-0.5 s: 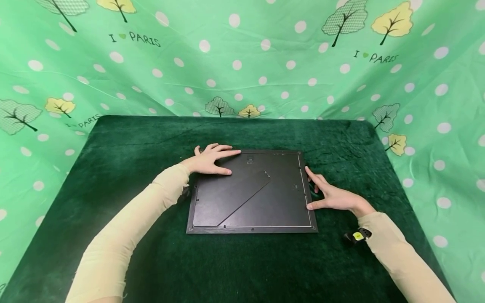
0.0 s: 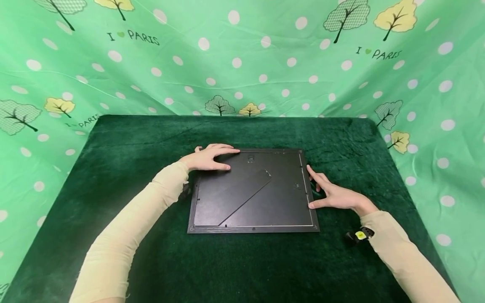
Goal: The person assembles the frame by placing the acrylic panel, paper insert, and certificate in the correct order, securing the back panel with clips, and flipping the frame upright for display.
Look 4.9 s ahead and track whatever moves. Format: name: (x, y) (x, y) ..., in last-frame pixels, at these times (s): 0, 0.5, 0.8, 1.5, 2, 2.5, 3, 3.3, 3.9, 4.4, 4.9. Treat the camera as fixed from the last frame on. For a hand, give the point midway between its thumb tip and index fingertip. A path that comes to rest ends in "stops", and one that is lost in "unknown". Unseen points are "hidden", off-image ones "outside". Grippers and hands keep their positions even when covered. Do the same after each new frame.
black picture frame: (254, 189) (254, 189) (254, 189) (254, 189) (254, 189) (252, 189) (254, 187) (254, 186) (255, 177) (256, 155) (257, 141)
left hand: (231, 160) (231, 161) (231, 160) (222, 151) (191, 161) (195, 176) (195, 174) (196, 171) (192, 159) (189, 138) (186, 129)
right hand: (307, 185) (306, 185) (306, 185) (306, 185) (307, 184) (304, 179) (306, 175) (307, 172) (310, 157) (314, 134) (318, 119)

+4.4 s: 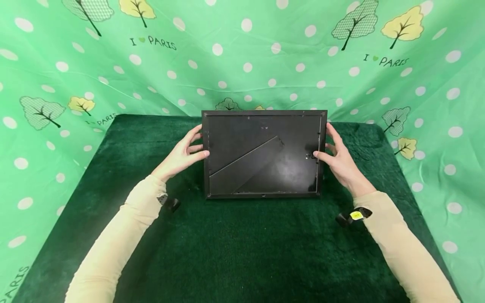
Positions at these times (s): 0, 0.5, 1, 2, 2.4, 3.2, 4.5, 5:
black picture frame: (264, 155) (265, 142) (265, 135) (263, 143) (264, 143) (245, 142) (209, 139) (209, 140)
left hand: (201, 137) (199, 129) (194, 124) (211, 151) (227, 163) (234, 174) (216, 176) (216, 175)
right hand: (320, 137) (324, 122) (327, 113) (320, 92) (312, 82) (265, 68) (198, 70) (212, 101)

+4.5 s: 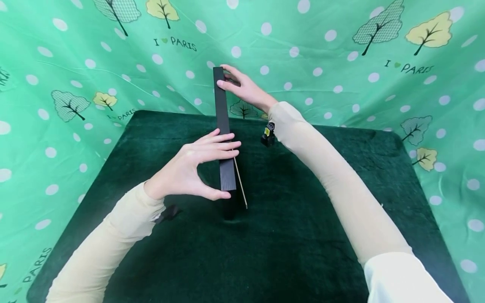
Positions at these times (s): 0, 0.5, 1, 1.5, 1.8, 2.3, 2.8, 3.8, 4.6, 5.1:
black picture frame: (225, 139) (226, 140) (229, 140) (231, 140) (232, 140) (229, 139) (233, 140) (250, 143) (250, 143) (250, 147)
left hand: (232, 176) (232, 175) (236, 173) (238, 174) (239, 174) (236, 173) (240, 173) (278, 175) (275, 166) (249, 110)
right hand: (217, 71) (230, 102) (236, 150) (237, 165) (238, 168) (252, 163) (269, 153) (288, 148) (290, 148) (297, 145)

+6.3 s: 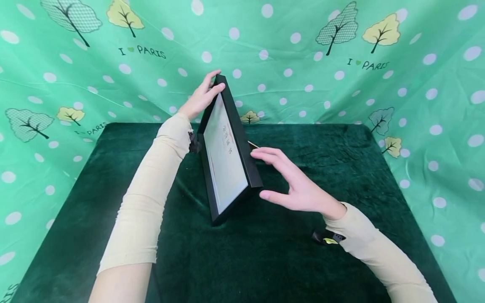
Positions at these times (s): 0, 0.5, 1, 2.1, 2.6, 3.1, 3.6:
black picture frame: (227, 151) (229, 152) (237, 160) (242, 165) (246, 171) (249, 174) hidden
left hand: (218, 74) (216, 77) (204, 87) (186, 94) (171, 121) (166, 140) unknown
right hand: (254, 173) (252, 173) (281, 171) (309, 174) (329, 151) (330, 138) unknown

